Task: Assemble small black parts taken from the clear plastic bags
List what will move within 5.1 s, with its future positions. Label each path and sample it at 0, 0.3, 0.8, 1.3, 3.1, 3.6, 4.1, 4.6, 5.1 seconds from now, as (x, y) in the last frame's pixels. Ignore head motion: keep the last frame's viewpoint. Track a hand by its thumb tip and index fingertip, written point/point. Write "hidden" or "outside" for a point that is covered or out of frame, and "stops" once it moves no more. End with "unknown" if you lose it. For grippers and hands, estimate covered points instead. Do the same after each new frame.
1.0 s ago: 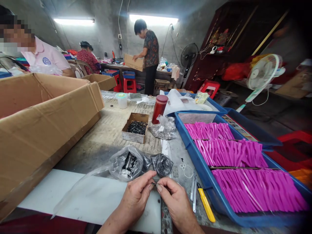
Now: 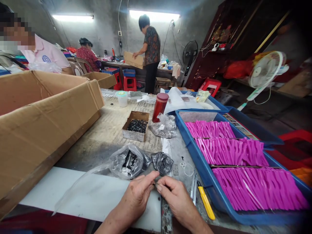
left hand: (151, 185)/(159, 174) (151, 185)/(159, 173) (151, 184)/(160, 172) (132, 127)/(136, 117) unknown
right hand: (158, 185)/(160, 195) (158, 184)/(160, 196) (157, 183)/(158, 195) (164, 175)/(161, 173) (164, 164)/(161, 167) (168, 167)/(160, 164) (168, 167)/(161, 162) (168, 168)/(161, 163) (168, 171)/(163, 169)

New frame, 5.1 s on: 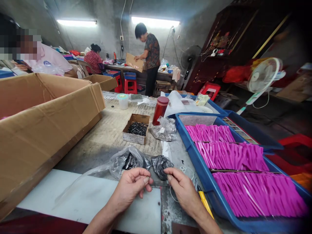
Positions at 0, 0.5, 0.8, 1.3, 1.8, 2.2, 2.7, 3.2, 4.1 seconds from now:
small black plastic part: (166, 174) (161, 186) (160, 184) (159, 185) (159, 186) (159, 188) stops
small dark metal piece: (149, 179) (152, 182) (155, 183) (158, 185) (157, 186) stops
left hand: (151, 177)/(150, 178) (153, 180)/(153, 179) (155, 182)/(155, 182) (159, 183)/(160, 184) (156, 185)/(158, 190) (158, 188)/(157, 193) (161, 186)/(156, 188) (161, 185)/(158, 188) (162, 189)/(160, 193)
right hand: (168, 175)/(163, 173) (162, 182)/(163, 181) (162, 182)/(161, 184) (161, 181)/(160, 186) (161, 182)/(159, 186) (160, 184)/(160, 190) (162, 183)/(160, 189) (161, 184)/(160, 192) (163, 184)/(162, 194)

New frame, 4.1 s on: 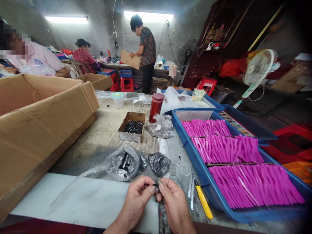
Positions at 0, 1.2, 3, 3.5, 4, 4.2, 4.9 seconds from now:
left hand: (158, 187)/(156, 191) (155, 188)/(155, 193) (122, 172)/(129, 172) unknown

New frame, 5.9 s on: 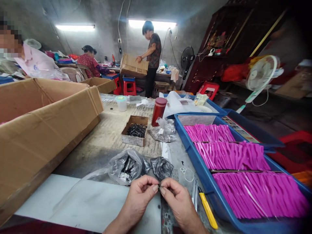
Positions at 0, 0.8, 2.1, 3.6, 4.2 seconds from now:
left hand: (160, 187)/(159, 188) (157, 188)/(161, 192) (159, 186)/(158, 190) (159, 189)/(159, 194) (160, 190)/(159, 195)
right hand: (161, 189)/(162, 194) (160, 185)/(161, 191) (160, 188)/(163, 185) (161, 191)/(163, 191) (161, 191)/(163, 190)

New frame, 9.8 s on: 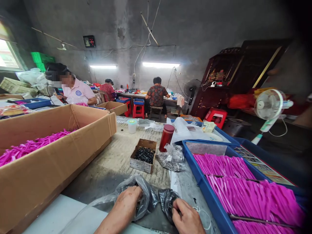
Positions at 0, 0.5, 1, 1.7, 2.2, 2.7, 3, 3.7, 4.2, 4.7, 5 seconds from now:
small black plastic part: hidden hidden hidden (173, 215) (172, 220) (172, 224) (172, 227) (171, 230) stops
left hand: (139, 198)/(143, 204) (137, 198)/(143, 203) (147, 201)/(148, 197) (146, 198)/(146, 195) (144, 192)/(144, 191) (157, 209)/(154, 198) (151, 199)/(148, 188) (135, 193)/(139, 197) (138, 198)/(141, 204) (136, 199)/(139, 201) (136, 195)/(137, 203)
right hand: (177, 208)/(174, 215) (176, 210)/(173, 215) (179, 214)/(169, 206) (173, 218)/(171, 213) (171, 219)/(173, 217) (172, 222)/(173, 223) (173, 224)/(174, 224) (172, 226)/(173, 228) (171, 228)/(172, 231) (170, 230)/(172, 231) (170, 231)/(172, 232)

